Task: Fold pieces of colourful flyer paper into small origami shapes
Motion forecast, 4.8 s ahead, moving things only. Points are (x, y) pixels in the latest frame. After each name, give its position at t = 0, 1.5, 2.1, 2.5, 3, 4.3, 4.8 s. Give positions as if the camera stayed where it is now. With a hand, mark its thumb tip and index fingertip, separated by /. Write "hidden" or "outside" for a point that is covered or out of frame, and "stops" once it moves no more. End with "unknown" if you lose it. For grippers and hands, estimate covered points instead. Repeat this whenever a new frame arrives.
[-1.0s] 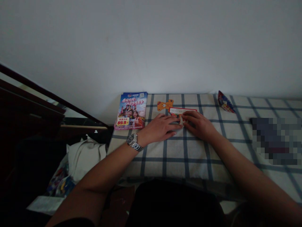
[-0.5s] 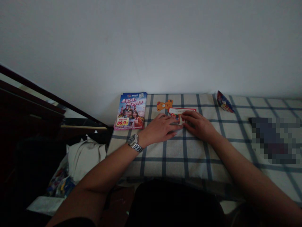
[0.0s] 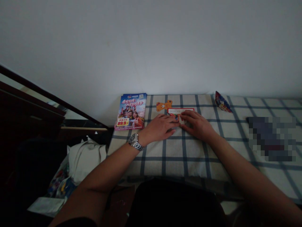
partly folded colourful flyer: (181, 116) (181, 116) (181, 116) (181, 116) (180, 115) (178, 113) (175, 114)
left hand: (175, 130)/(180, 126) (172, 124)/(176, 122) (167, 119)/(171, 116) (166, 117)/(171, 115) (170, 117)/(170, 115) (175, 129)/(180, 120) (178, 130)/(181, 121)

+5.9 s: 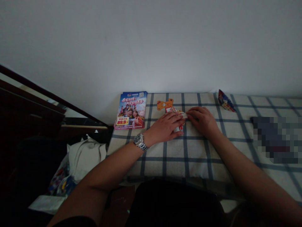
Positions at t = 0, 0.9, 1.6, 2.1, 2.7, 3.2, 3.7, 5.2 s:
partly folded colourful flyer: (176, 118) (177, 118) (176, 119) (176, 119) (176, 119) (176, 119) (174, 118) (173, 111)
left hand: (183, 134)/(186, 121) (183, 135)/(187, 121) (183, 134)/(186, 121) (183, 133)/(185, 121) (182, 132)/(185, 121) (182, 130)/(185, 121) (180, 129)/(184, 118) (179, 128)/(182, 117)
right hand: (189, 116)/(185, 115) (190, 114)/(190, 115) (190, 114)/(189, 115) (187, 118)/(188, 118) (188, 118)/(188, 118) (186, 122)/(186, 118) (185, 120)/(186, 117) (185, 123)/(182, 118)

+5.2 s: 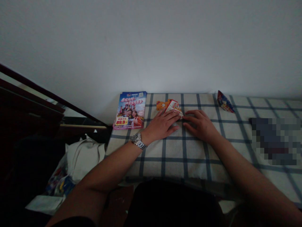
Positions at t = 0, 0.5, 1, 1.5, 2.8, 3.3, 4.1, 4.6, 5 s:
partly folded colourful flyer: (173, 111) (176, 111) (179, 116) (179, 116) (178, 118) stops
left hand: (178, 128)/(181, 118) (177, 127)/(180, 118) (178, 129)/(182, 122) (177, 122)/(179, 120) (175, 121)/(176, 111) (174, 121)/(176, 111) (172, 116)/(174, 114) (172, 116)/(175, 112) (173, 119)/(176, 116)
right hand: (184, 124)/(182, 119) (184, 123)/(180, 121) (184, 120)/(182, 114) (184, 121)/(182, 115) (183, 122)/(181, 113) (183, 122)/(182, 109) (182, 122)/(182, 113) (182, 122)/(182, 113) (182, 122)/(181, 117)

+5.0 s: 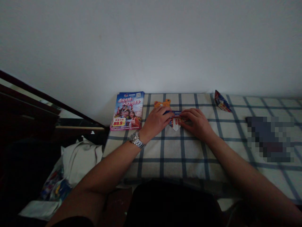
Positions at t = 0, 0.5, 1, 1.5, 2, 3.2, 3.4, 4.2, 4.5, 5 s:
left hand: (171, 119)/(174, 116) (174, 123)/(174, 117) (173, 123)/(176, 119) (175, 123)/(177, 120) (176, 127)/(181, 120) (169, 122)/(176, 121) (171, 124)/(175, 121) stops
right hand: (180, 122)/(179, 117) (180, 123)/(178, 118) (180, 123)/(177, 120) (180, 123)/(177, 119) (182, 121)/(178, 117) (180, 125)/(176, 120) stops

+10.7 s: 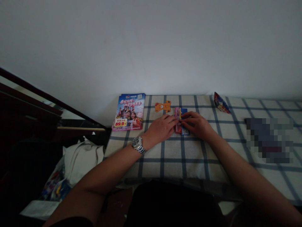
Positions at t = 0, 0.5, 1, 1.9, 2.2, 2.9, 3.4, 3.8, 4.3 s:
right hand: (183, 123)/(180, 123) (182, 120)/(181, 120) (183, 119)/(181, 120) (181, 120)/(181, 120) (182, 121)/(181, 121) (182, 127)/(178, 121) (181, 132)/(178, 122) (182, 133)/(179, 121) (182, 129)/(179, 121)

